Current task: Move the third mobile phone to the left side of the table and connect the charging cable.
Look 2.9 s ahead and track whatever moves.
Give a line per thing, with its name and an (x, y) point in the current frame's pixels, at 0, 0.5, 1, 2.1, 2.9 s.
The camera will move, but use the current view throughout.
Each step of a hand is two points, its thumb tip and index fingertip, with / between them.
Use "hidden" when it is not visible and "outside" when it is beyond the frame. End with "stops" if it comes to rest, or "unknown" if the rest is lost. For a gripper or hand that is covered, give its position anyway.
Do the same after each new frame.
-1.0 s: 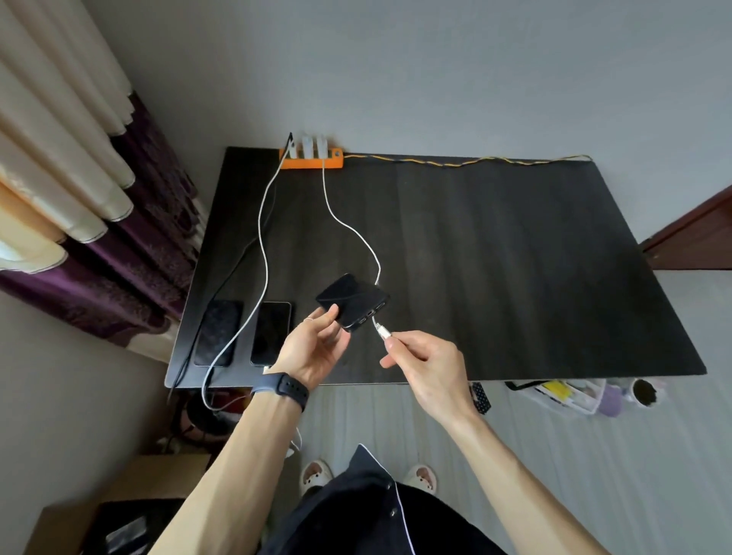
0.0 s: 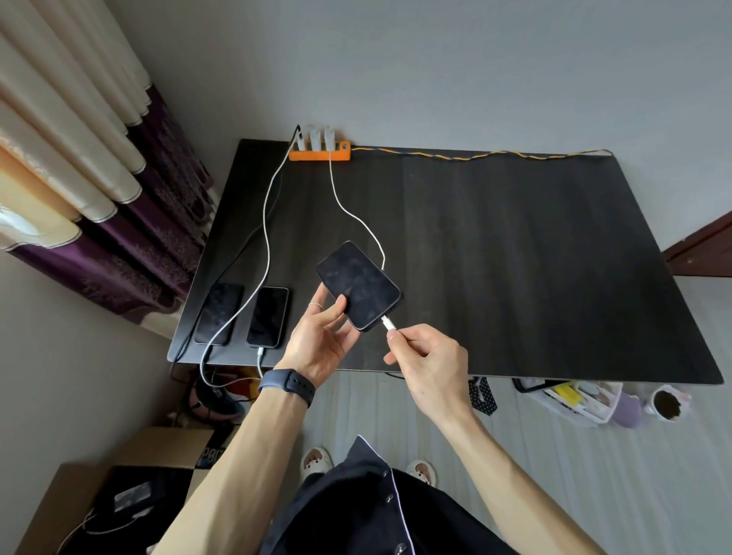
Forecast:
black smartphone: (359, 285) (357, 287) (367, 318) (316, 320) (316, 319)
white charging cable: (382, 269) (383, 272) (388, 288) (347, 276) (347, 276)
left hand: (350, 299)/(343, 275) (349, 302)/(331, 274) (356, 334)/(339, 297) (274, 342)/(276, 304) (272, 346)/(272, 308)
right hand: (393, 330)/(388, 342) (393, 334)/(389, 350) (387, 370)/(392, 387) (322, 326)/(327, 335) (324, 323)/(336, 316)

